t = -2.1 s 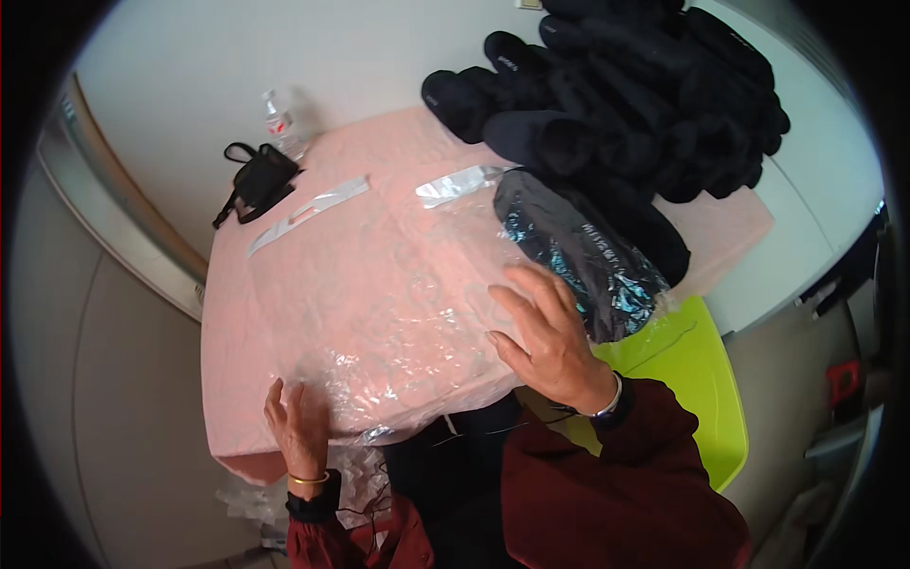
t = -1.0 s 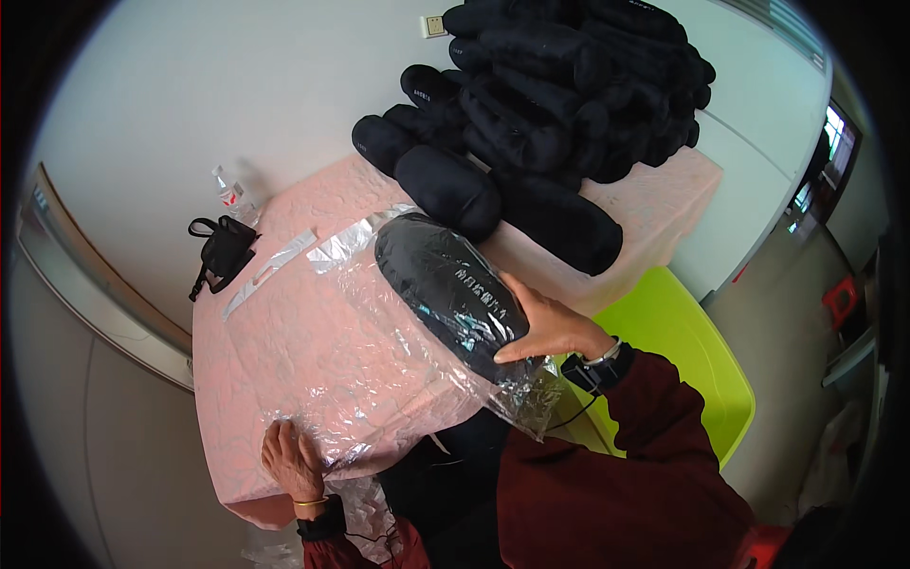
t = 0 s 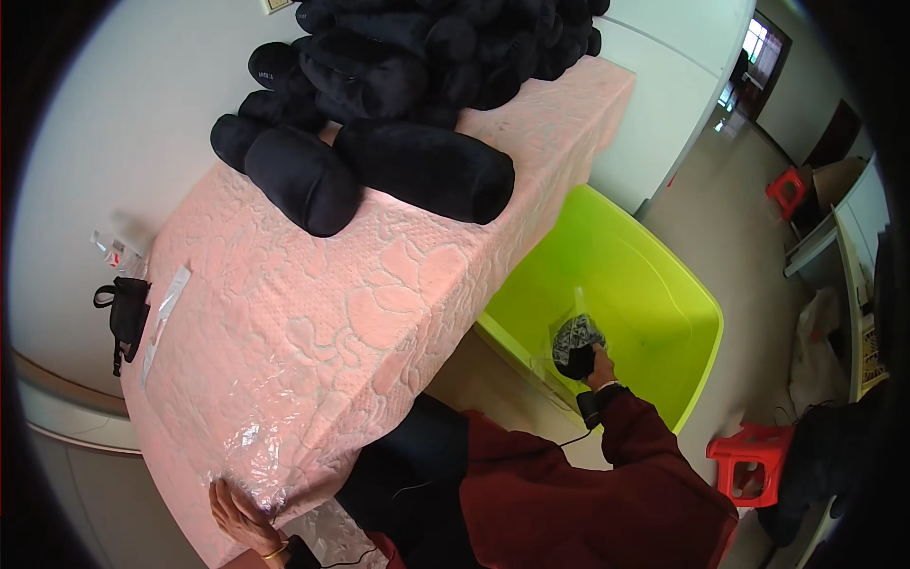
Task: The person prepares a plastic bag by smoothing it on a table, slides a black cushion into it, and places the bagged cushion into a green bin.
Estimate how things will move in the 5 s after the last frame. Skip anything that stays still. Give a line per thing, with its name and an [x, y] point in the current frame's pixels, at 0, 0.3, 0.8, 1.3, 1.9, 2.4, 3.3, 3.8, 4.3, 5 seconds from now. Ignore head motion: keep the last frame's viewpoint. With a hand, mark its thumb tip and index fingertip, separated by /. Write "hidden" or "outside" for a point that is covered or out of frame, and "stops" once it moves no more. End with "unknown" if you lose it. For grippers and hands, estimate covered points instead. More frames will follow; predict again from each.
black cushion in a clear plastic bag: [576, 346] [563, 302] [518, 310] stops
clear plastic bag with white handle strip: [235, 405] [235, 405] [235, 405] [237, 392] [228, 392] [250, 363] [255, 361] [251, 370] [261, 389] [254, 374]
lime green plastic bin: [604, 313] [604, 313] [597, 303] [582, 318] [570, 318] stops
left hand: [233, 492]/[218, 481] [230, 498]/[216, 487] [234, 500]/[221, 488] [245, 490]/[228, 480] [278, 497]/[238, 483] [276, 485]/[258, 466] [348, 462]/[270, 417] [300, 489]/[232, 465] [364, 485]/[269, 453] [295, 484]/[230, 463]
right hand: [592, 337]/[588, 339] [559, 322]/[561, 323] [517, 363]/[520, 342] [535, 385]/[539, 364] [356, 396]/[324, 384] [384, 387]/[365, 378] [350, 440]/[303, 374] [374, 422]/[312, 360] [363, 438]/[305, 379] [384, 414]/[317, 349]

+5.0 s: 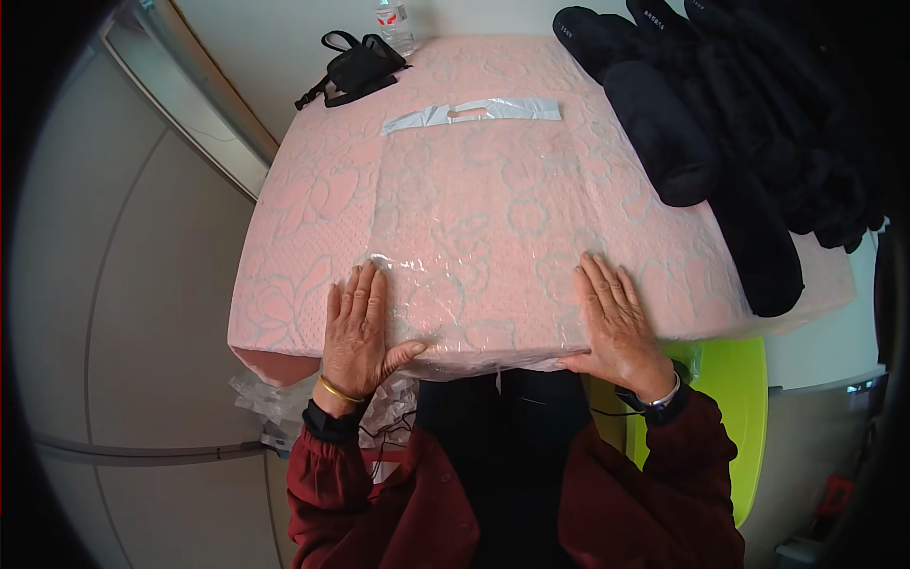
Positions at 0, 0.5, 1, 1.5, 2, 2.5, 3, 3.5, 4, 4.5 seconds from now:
clear plastic bag with white handle strip: [479, 228] [482, 273] [525, 241] [495, 255] [497, 264] [485, 260] [479, 259] [470, 255] [471, 243] [489, 288]
left hand: [430, 353]/[376, 277] [430, 396]/[381, 330] [515, 381]/[478, 306] [432, 391]/[387, 346] [382, 354]/[363, 321] [377, 369]/[364, 336] [369, 377]/[342, 341] [573, 386]/[548, 299] [417, 342]/[369, 272] unknown
right hand: [566, 367]/[584, 272] [571, 388]/[595, 319] [546, 368]/[552, 304] [614, 339]/[629, 290] [590, 386]/[603, 368] [532, 379]/[551, 307] [547, 360]/[563, 290] [537, 358]/[550, 284] [533, 372]/[554, 279] [555, 409]/[578, 327]

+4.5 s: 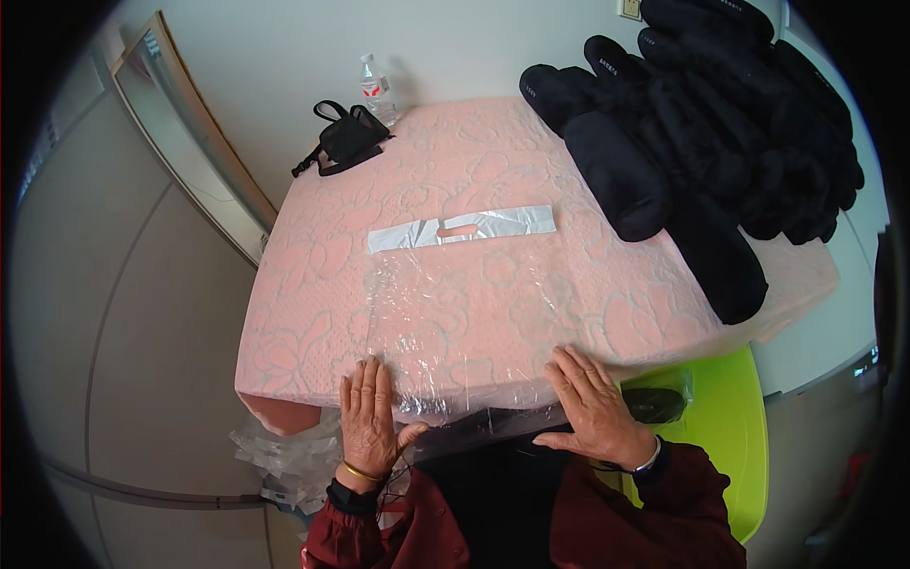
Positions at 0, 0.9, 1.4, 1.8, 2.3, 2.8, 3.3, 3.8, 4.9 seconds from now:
clear plastic bag with white handle strip: [469, 334] [473, 327] [478, 352] [478, 364] [474, 353] [486, 335] [458, 306] [440, 315] [448, 303]
right hand: [540, 437]/[552, 361] [520, 405]/[529, 329] [549, 402]/[565, 331] [522, 397]/[524, 333] unknown

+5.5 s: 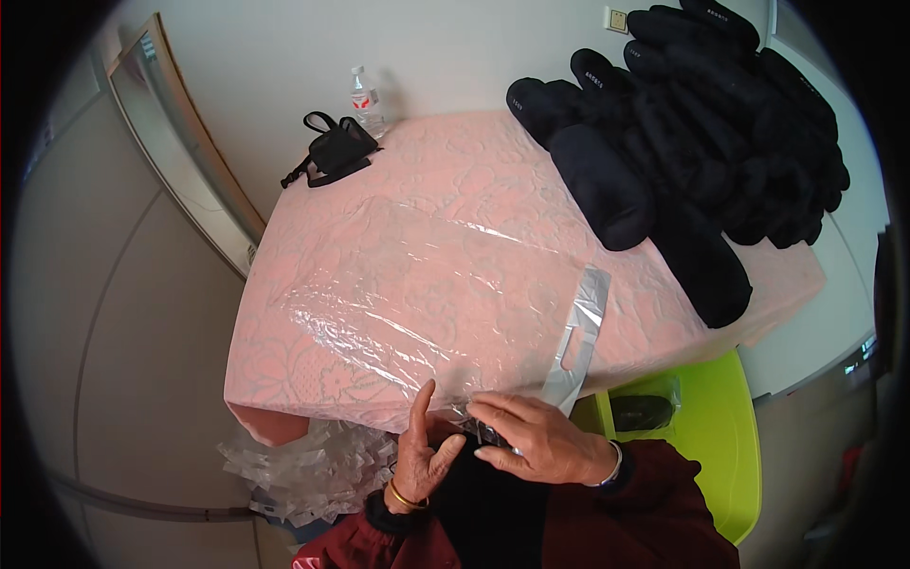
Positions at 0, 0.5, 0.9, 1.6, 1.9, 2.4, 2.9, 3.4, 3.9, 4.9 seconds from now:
clear plastic bag with white handle strip: [452, 316] [476, 318] [445, 304] [444, 289] [450, 284] [449, 280] [453, 296] [451, 296] [461, 283] [457, 285]
left hand: [465, 437]/[438, 389] [441, 404]/[435, 378] [406, 433]/[385, 395] [435, 404]/[408, 357] [521, 420]/[488, 345] [401, 405]/[356, 337] [398, 414]/[361, 372] [433, 431]/[386, 368] [471, 419]/[443, 336] [429, 412]/[383, 329]
right hand: [492, 438]/[485, 387] [537, 423]/[543, 382] [548, 393]/[554, 355] [525, 381]/[529, 337] [511, 400]/[513, 330] [520, 406]/[526, 325] [531, 423]/[537, 346] [493, 414]/[484, 348] [514, 406]/[514, 330] [525, 399]/[526, 321]

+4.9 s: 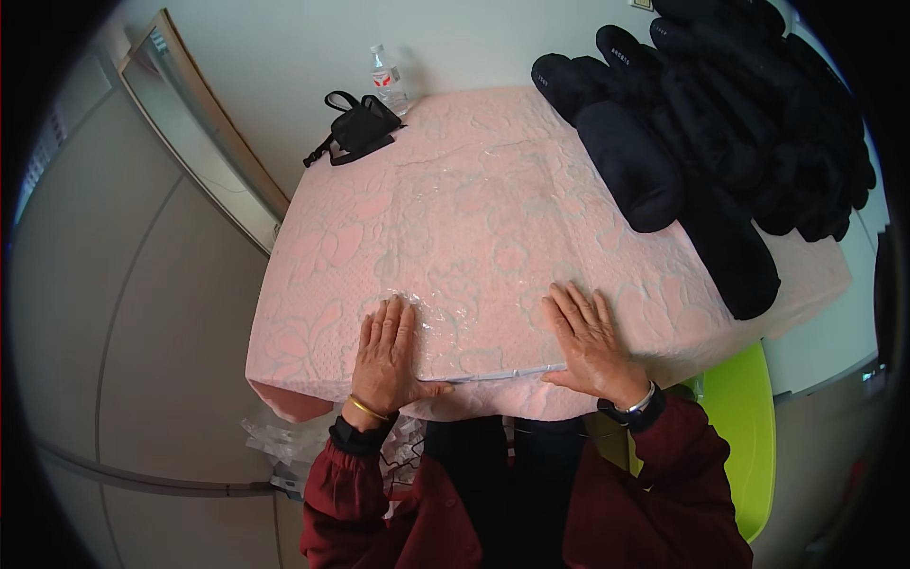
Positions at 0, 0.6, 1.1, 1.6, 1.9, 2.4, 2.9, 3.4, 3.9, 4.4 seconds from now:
clear plastic bag with white handle strip: [481, 260] [480, 258] [477, 250] [480, 248] [474, 248] [474, 248] [480, 240] [475, 256] [465, 271] [476, 258]
left hand: [449, 390]/[405, 305] [452, 383]/[407, 296] [452, 382]/[415, 301] [455, 387]/[427, 315] [460, 393]/[434, 321] [456, 395]/[426, 328] [449, 393]/[419, 327] [423, 393]/[405, 336] [427, 406]/[394, 345] [495, 399]/[451, 325]
right hand: [547, 379]/[550, 299] [552, 364]/[549, 289] [550, 365]/[549, 295] [555, 373]/[554, 303] [559, 380]/[558, 309] [550, 389]/[554, 318] [529, 391]/[535, 326] [553, 386]/[557, 325] [549, 394]/[564, 318] [526, 395]/[536, 314]

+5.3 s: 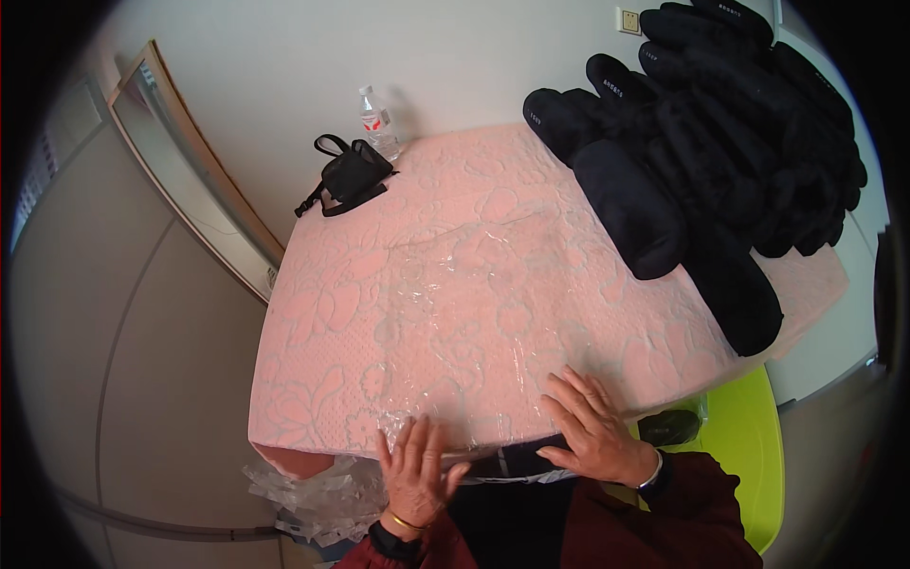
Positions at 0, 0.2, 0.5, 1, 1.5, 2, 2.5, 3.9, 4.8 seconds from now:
clear plastic bag with white handle strip: [483, 344] [484, 347] [487, 346] [492, 372] [496, 377] [495, 387] [502, 409] [495, 429] [507, 427]
left hand: [478, 471]/[439, 423] [552, 465]/[520, 400] [481, 456]/[432, 392] [459, 487]/[407, 441] [558, 465]/[520, 399] [453, 466]/[402, 403] [466, 472]/[416, 423] [461, 484]/[407, 417] [453, 439]/[400, 373]
right hand: [542, 459]/[546, 402] [519, 461]/[521, 400] [545, 452]/[561, 368] [559, 479]/[576, 409] [526, 453]/[521, 392] [568, 435]/[582, 366] [533, 454]/[533, 394] [542, 447]/[535, 387] [577, 428]/[586, 351]

